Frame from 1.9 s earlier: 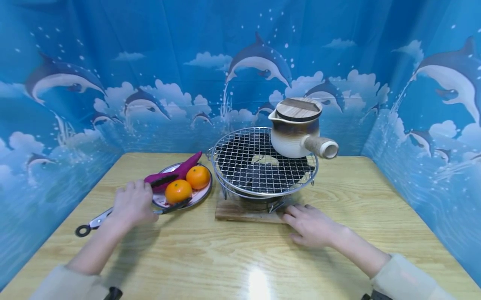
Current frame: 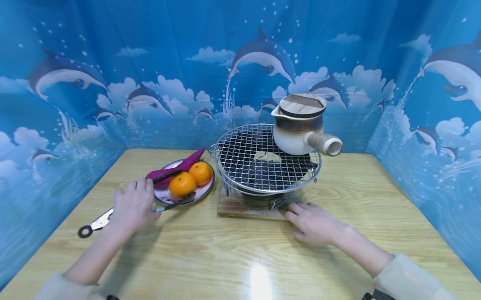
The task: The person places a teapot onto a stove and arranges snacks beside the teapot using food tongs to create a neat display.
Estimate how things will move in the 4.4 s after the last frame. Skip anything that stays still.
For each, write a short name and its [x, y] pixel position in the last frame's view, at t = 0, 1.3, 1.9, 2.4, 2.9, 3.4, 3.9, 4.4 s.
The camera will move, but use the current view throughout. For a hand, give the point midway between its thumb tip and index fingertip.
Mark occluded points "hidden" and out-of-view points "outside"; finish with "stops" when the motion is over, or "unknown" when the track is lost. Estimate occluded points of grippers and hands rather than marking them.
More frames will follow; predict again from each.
metal tongs with black tips: [162, 208] [164, 189] [172, 182] [182, 179] [190, 178] [201, 176] [208, 176] [221, 177]
orange: [183, 185] [190, 161] [200, 152] [212, 148] [219, 147] [231, 147] [237, 148] [252, 150]
left hand: [153, 197] [153, 178] [160, 170] [170, 165] [177, 163] [191, 161] [198, 160] [212, 160]

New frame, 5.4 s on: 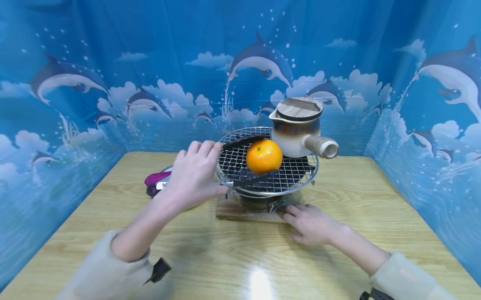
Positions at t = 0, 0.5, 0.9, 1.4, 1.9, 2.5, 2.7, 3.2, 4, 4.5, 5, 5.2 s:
metal tongs with black tips: [232, 183] [240, 185] [248, 186] [257, 187] [260, 186] [261, 186] [262, 186] [265, 186] [266, 187] [267, 188] [266, 189] [262, 191]
orange: [264, 157] [272, 161] [279, 162] [288, 164] [290, 163] [291, 165] stops
left hand: [225, 166] [233, 168] [240, 168] [251, 170] [253, 170] [254, 170] [255, 171] [256, 171] [257, 172] [257, 174] [256, 174] [253, 174]

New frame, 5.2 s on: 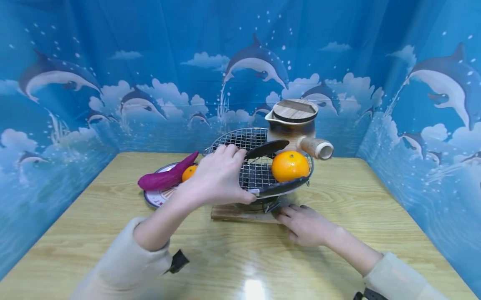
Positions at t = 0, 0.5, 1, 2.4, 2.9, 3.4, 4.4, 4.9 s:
metal tongs with black tips: [259, 192] [241, 186] [230, 187] [173, 167] [170, 170] [173, 179] [178, 190] [177, 192]
left hand: [250, 175] [231, 169] [222, 167] [160, 156] [156, 163] [161, 171] [168, 180] [167, 182]

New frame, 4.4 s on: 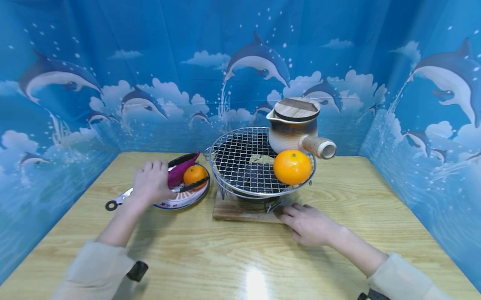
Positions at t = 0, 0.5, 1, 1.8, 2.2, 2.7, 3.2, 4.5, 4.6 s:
metal tongs with black tips: [180, 190] [178, 192] [175, 194] [176, 194] [176, 194] [177, 195] [175, 192] [166, 174] [166, 174]
orange: [195, 177] [195, 177] [195, 177] [195, 177] [195, 177] [196, 176] [194, 172] [188, 151] [188, 150]
left hand: [169, 180] [168, 182] [167, 182] [168, 181] [169, 182] [170, 184] [167, 183] [155, 165] [155, 164]

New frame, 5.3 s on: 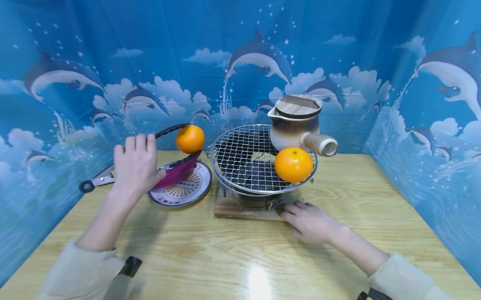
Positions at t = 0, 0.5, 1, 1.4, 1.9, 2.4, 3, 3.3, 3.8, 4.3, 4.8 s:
metal tongs with black tips: [169, 166] [168, 162] [173, 158] [180, 159] [189, 164] [197, 165] [200, 172] [201, 174] [203, 178] [205, 181] [207, 184]
orange: [190, 139] [190, 133] [196, 128] [206, 129] [217, 134] [226, 137] [233, 143] [234, 146] [239, 151] [242, 154] [245, 158]
left hand: [157, 156] [155, 151] [160, 146] [168, 145] [179, 150] [186, 151] [188, 155] [190, 157] [193, 159] [196, 161] [198, 164]

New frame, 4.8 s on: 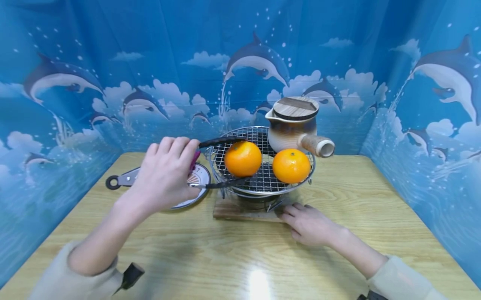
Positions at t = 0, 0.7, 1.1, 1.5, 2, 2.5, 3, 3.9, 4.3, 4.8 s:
metal tongs with black tips: [205, 186] [207, 188] [207, 187] [209, 186] [210, 188] [210, 191] [212, 191] [203, 179] [192, 171] [180, 168]
orange: [243, 159] [246, 166] [245, 166] [248, 166] stops
left hand: [196, 166] [201, 167] [201, 167] [203, 168] [204, 169] [204, 172] [205, 171] [194, 161] [183, 155] [170, 153]

